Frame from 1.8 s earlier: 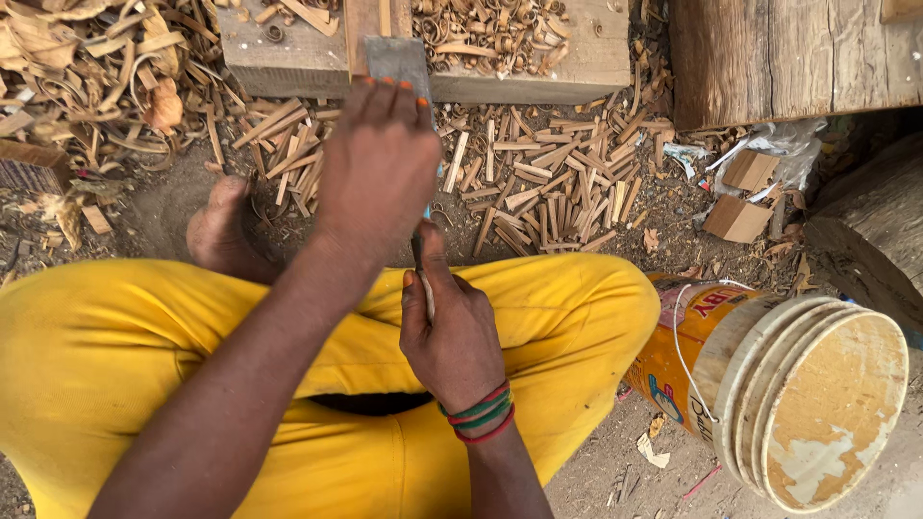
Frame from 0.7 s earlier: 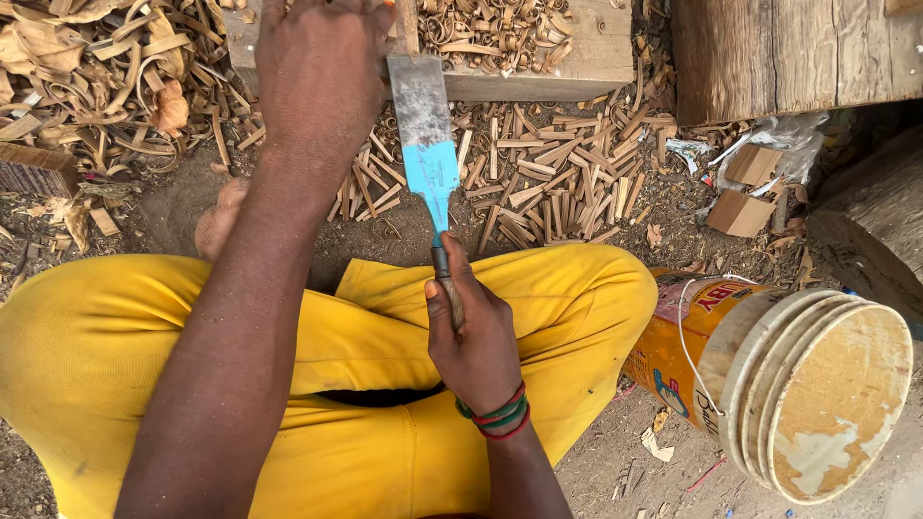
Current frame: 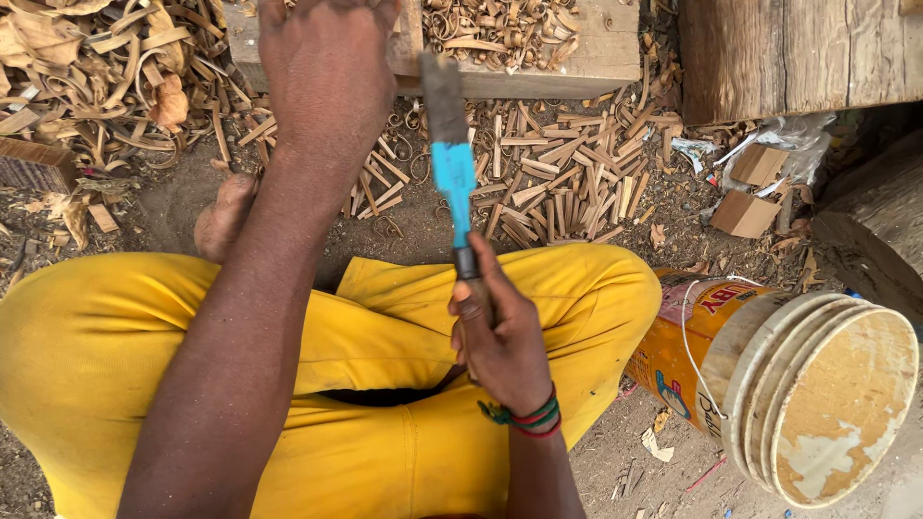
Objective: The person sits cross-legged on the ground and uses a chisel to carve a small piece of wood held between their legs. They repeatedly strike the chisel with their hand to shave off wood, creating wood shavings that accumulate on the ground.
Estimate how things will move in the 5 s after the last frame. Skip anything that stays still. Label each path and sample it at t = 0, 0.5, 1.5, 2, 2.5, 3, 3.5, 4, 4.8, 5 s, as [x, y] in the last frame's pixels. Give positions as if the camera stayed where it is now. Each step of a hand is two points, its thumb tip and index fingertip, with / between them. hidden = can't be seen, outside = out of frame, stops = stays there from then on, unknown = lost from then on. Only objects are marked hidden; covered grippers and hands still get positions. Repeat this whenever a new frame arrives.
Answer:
wide chisel with blue-painted blade: [453, 170] [496, 174] [415, 157] [415, 156] [431, 170] [414, 130] [415, 104] [470, 157] [414, 163] [412, 158]
left hand: [371, 48]/[389, 10] [367, 45]/[386, 8] [358, 58]/[383, 13] [351, 55]/[381, 11] [412, 106]/[407, 89] [426, 104]/[418, 77] [367, 102]/[410, 65] [347, 40]/[352, 8] [375, 57]/[387, 15] [357, 58]/[377, 12]
right hand: [459, 291]/[475, 238] [476, 296]/[498, 246] [416, 281]/[432, 226] [417, 279]/[433, 224] [424, 271]/[431, 221] [404, 250]/[417, 195] [396, 223]/[409, 157] [455, 287]/[481, 229] [420, 284]/[432, 230] [420, 283]/[431, 231]

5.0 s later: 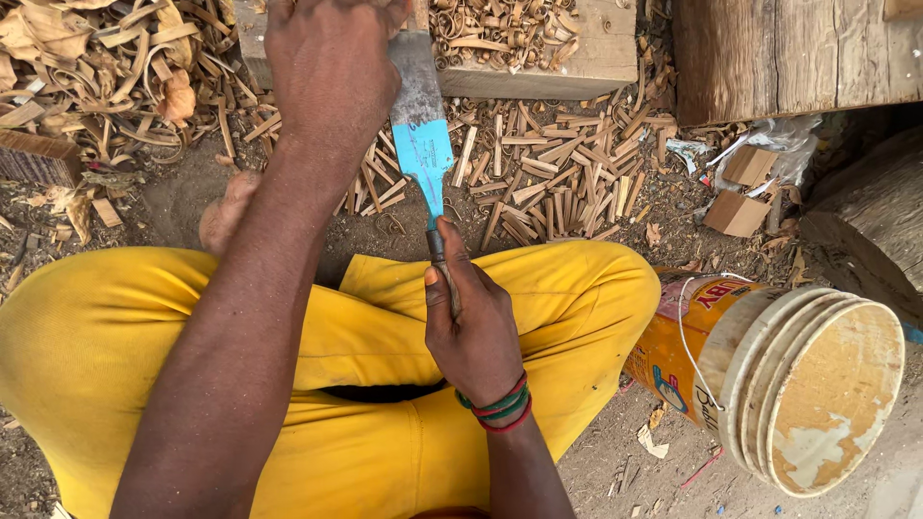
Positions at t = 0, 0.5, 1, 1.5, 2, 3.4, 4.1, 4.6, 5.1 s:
wide chisel with blue-painted blade: [424, 150] [423, 144] [418, 97] [463, 99] [450, 158] [440, 131] [528, 134] [440, 166] [437, 161]
small thin wooden strip: [404, 13] [404, 13] [404, 13] [404, 13] outside hidden [401, 22] stops
left hand: [367, 53]/[388, 7] [383, 51]/[396, 4] [412, 70]/[417, 32] [368, 42]/outside [387, 53]/[398, 26] [420, 107]/[418, 78] [336, 20]/[342, 18] [383, 72]/[386, 30] [375, 67]/[378, 33]
right hand: [431, 274]/[442, 222] [430, 270]/[442, 210] [413, 218]/[430, 151] [442, 225]/[467, 172] [447, 273]/[464, 228] [418, 257]/[436, 193] [483, 256]/[512, 203] [441, 281]/[455, 231] [439, 275]/[454, 226]

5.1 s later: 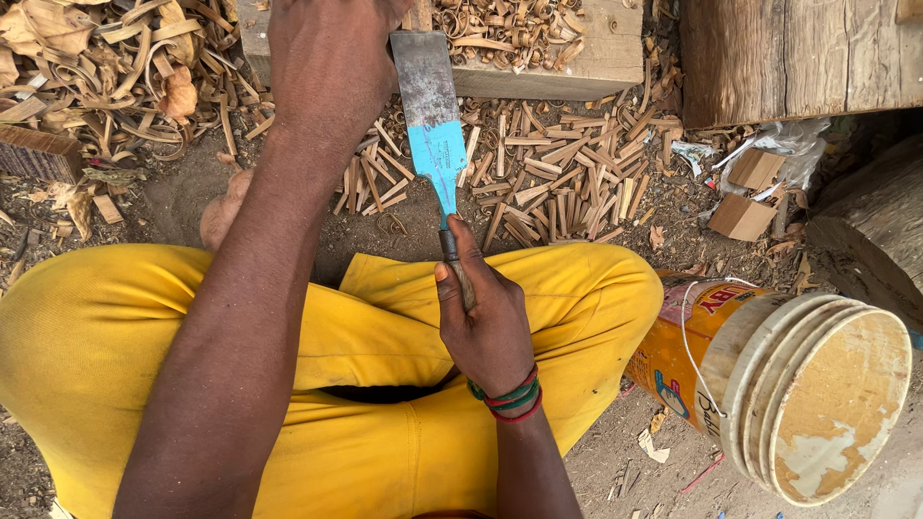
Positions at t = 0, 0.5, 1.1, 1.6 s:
wide chisel with blue-painted blade: [437, 150] [436, 147] [439, 131] [427, 80]
left hand: [373, 54]/[377, 19] [375, 57]/[375, 18] [410, 107]/[405, 72] [402, 59]/[418, 1]
right hand: [438, 268]/[454, 218] [438, 268]/[451, 218] [421, 246]/[431, 185] [406, 205]/[421, 140]

